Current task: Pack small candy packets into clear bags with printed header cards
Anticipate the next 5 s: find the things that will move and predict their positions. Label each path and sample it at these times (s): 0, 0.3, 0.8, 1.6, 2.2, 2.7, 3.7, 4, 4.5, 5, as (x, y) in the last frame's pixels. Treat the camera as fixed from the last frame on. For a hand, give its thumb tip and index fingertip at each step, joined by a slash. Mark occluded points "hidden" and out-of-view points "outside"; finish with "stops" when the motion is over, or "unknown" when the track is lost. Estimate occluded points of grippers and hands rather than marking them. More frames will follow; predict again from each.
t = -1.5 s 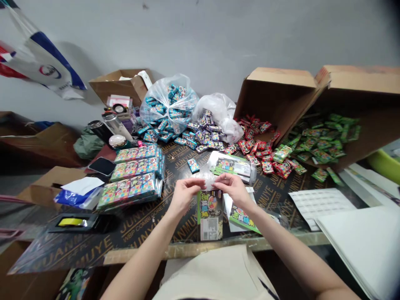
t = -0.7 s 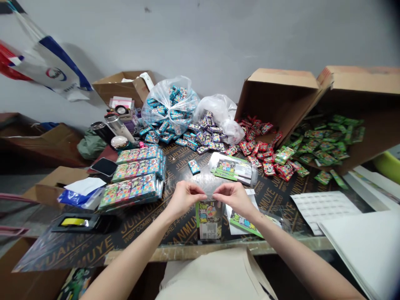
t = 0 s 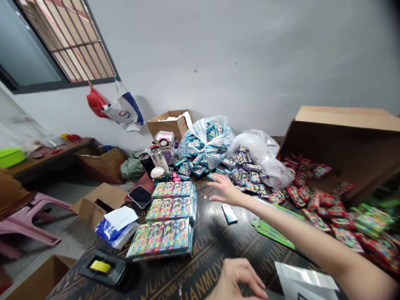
clear package with green printed card: (270, 295) (249, 254) (245, 254) (242, 257) (226, 255) (235, 271) (235, 271) (235, 271) (239, 298) (223, 298)
stack of filled candy packs: (166, 218) (166, 218) (166, 218) (166, 218) (166, 218) (166, 218) (175, 199) stops
blue candy packet: (229, 214) (229, 214) (229, 214) (229, 214) (229, 214) (229, 214) (229, 214) (229, 214) (234, 229) (255, 249)
handful of blue candy packets: hidden (192, 169) (228, 194) (231, 201) (231, 201) hidden hidden hidden hidden hidden
left hand: outside (245, 256)/(241, 250) (237, 250)/(237, 247) (235, 248)/(235, 244) (223, 257)/(225, 251) (158, 234)/(168, 232) (165, 215)/(175, 211) (222, 250)/(215, 234) (238, 277)/(225, 242) outside/(249, 288)
right hand: (211, 200)/(208, 184) (184, 168)/(188, 163) (203, 188)/(203, 181) (202, 185)/(197, 180) (172, 178)/(181, 182) unknown

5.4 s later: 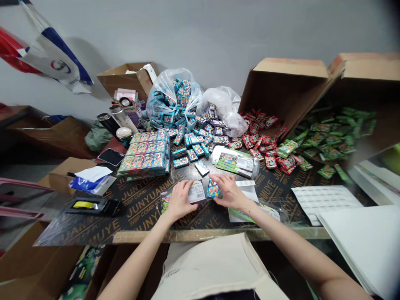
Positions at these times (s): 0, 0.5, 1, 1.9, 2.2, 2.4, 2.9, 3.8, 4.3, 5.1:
clear package with green printed card: (184, 196) (188, 192) (187, 196) (184, 187) (183, 189) (184, 191) (186, 188) (192, 185) (198, 186) (208, 191)
purple candy packet: hidden hidden hidden (212, 168) (211, 183) (211, 185) (206, 175) hidden hidden hidden
red candy packet: hidden hidden hidden hidden hidden hidden hidden (218, 156) (220, 173) (237, 179)
left hand: (195, 204)/(196, 182) (197, 202)/(199, 180) (197, 203)/(198, 183) (196, 191)/(193, 171) (196, 193)/(195, 173) (196, 198)/(198, 177) (195, 193)/(194, 174) (201, 191)/(199, 170) (204, 196)/(203, 171) (212, 202)/(213, 176)
right hand: (217, 198)/(210, 176) (212, 203)/(211, 174) (215, 138)/(226, 126) (214, 179)/(212, 153) (219, 188)/(201, 170) (219, 192)/(200, 172) (210, 190)/(209, 163) (222, 164)/(227, 140) (228, 184)/(226, 154) (253, 191)/(241, 153)

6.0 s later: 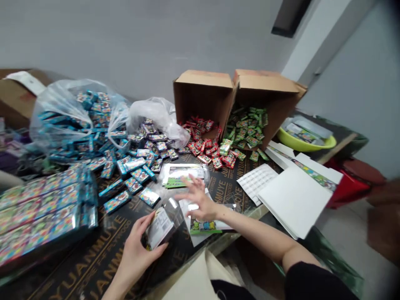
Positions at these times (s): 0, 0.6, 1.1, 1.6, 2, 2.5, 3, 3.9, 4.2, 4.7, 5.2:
clear package with green printed card: (159, 228) (145, 242) (132, 255) (132, 255) (132, 255) (138, 245) (161, 229) (166, 242) (167, 244) (172, 243) (172, 242)
green candy packet: hidden (226, 147) (188, 197) (156, 233) (161, 232) (166, 229) hidden hidden hidden hidden hidden
right hand: (183, 212)/(178, 195) (220, 151)/(226, 144) (187, 217)/(182, 184) (163, 253)/(160, 207) (171, 250)/(163, 211) (174, 244)/(165, 213) (156, 202)/(156, 194) (160, 218)/(159, 214) (160, 217)/(162, 217) (198, 187)/(194, 184) (207, 194)/(207, 198)

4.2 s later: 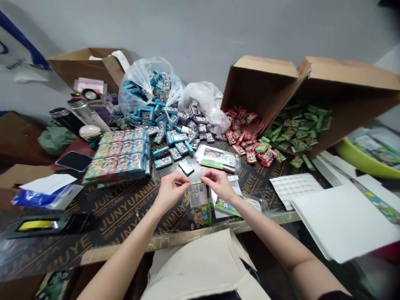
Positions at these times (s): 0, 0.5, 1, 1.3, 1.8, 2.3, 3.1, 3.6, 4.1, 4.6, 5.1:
clear package with green printed card: (198, 203) (202, 204) (202, 203) (201, 205) (200, 206) (200, 204) (173, 204) (183, 206) (181, 211) (178, 212) (153, 193)
left hand: (191, 183)/(190, 185) (197, 188)/(204, 185) (199, 187)/(204, 184) (198, 186)/(202, 184) (198, 187)/(200, 185) (199, 186)/(200, 182) (191, 211)/(192, 199) (182, 190)/(183, 185) (180, 191)/(180, 191) (184, 191)/(180, 191) (154, 201)/(156, 189)
right hand: (202, 178)/(202, 180) (231, 169)/(228, 166) (237, 179)/(236, 182) (245, 169)/(244, 171) (199, 179)/(203, 181) (198, 176)/(198, 169) (215, 178)/(214, 177) (210, 174)/(209, 168) (180, 183)/(187, 184) (176, 186)/(185, 186) (196, 165)/(196, 161)

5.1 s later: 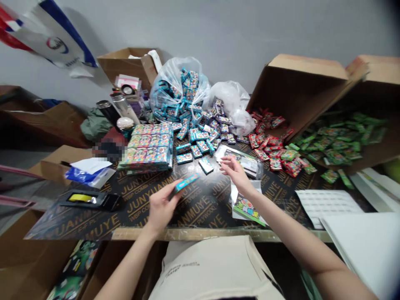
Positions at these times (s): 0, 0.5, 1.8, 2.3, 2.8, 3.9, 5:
clear package with green printed card: (182, 187) (145, 182) (148, 176) stops
clear package with green printed card: hidden hidden hidden (239, 160) (208, 180) (211, 196) (216, 202)
left hand: (181, 194)/(183, 183) (162, 190)/(160, 178) (184, 183)/(181, 176) (205, 193)/(204, 184) unknown
right hand: (222, 165)/(221, 161) (216, 179)/(214, 178) (266, 163)/(272, 155) (251, 165)/(251, 157) (216, 198)/(213, 178) (220, 175)/(218, 169) (227, 174)/(222, 171)

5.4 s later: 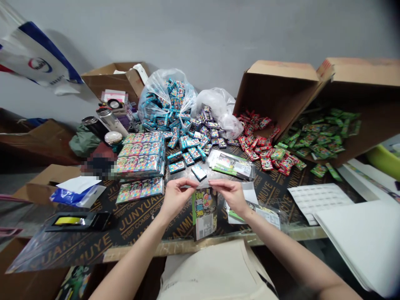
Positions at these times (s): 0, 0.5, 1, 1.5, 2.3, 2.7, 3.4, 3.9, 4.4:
clear package with green printed card: (204, 212) (202, 218) (195, 208) (185, 209) (185, 213) (184, 213) (187, 206) (191, 200) (190, 204)
blue candy packet: (199, 172) (199, 172) (199, 172) (192, 181) (210, 189) (218, 193) (213, 201) (215, 197) (215, 197)
left hand: (198, 190)/(201, 189) (199, 193)/(199, 193) (184, 191)/(182, 192) (171, 202)/(168, 197) (199, 227)/(201, 201) (200, 230)/(203, 200) (202, 217)/(200, 189) (203, 214)/(200, 187) (203, 218)/(203, 192)
right hand: (215, 188)/(211, 185) (210, 191)/(207, 193) (207, 187)/(207, 172) (204, 186)/(196, 173) (213, 199)/(217, 174) (220, 203)/(223, 178) (218, 215)/(212, 191) (222, 209)/(217, 184) (223, 209)/(210, 183)

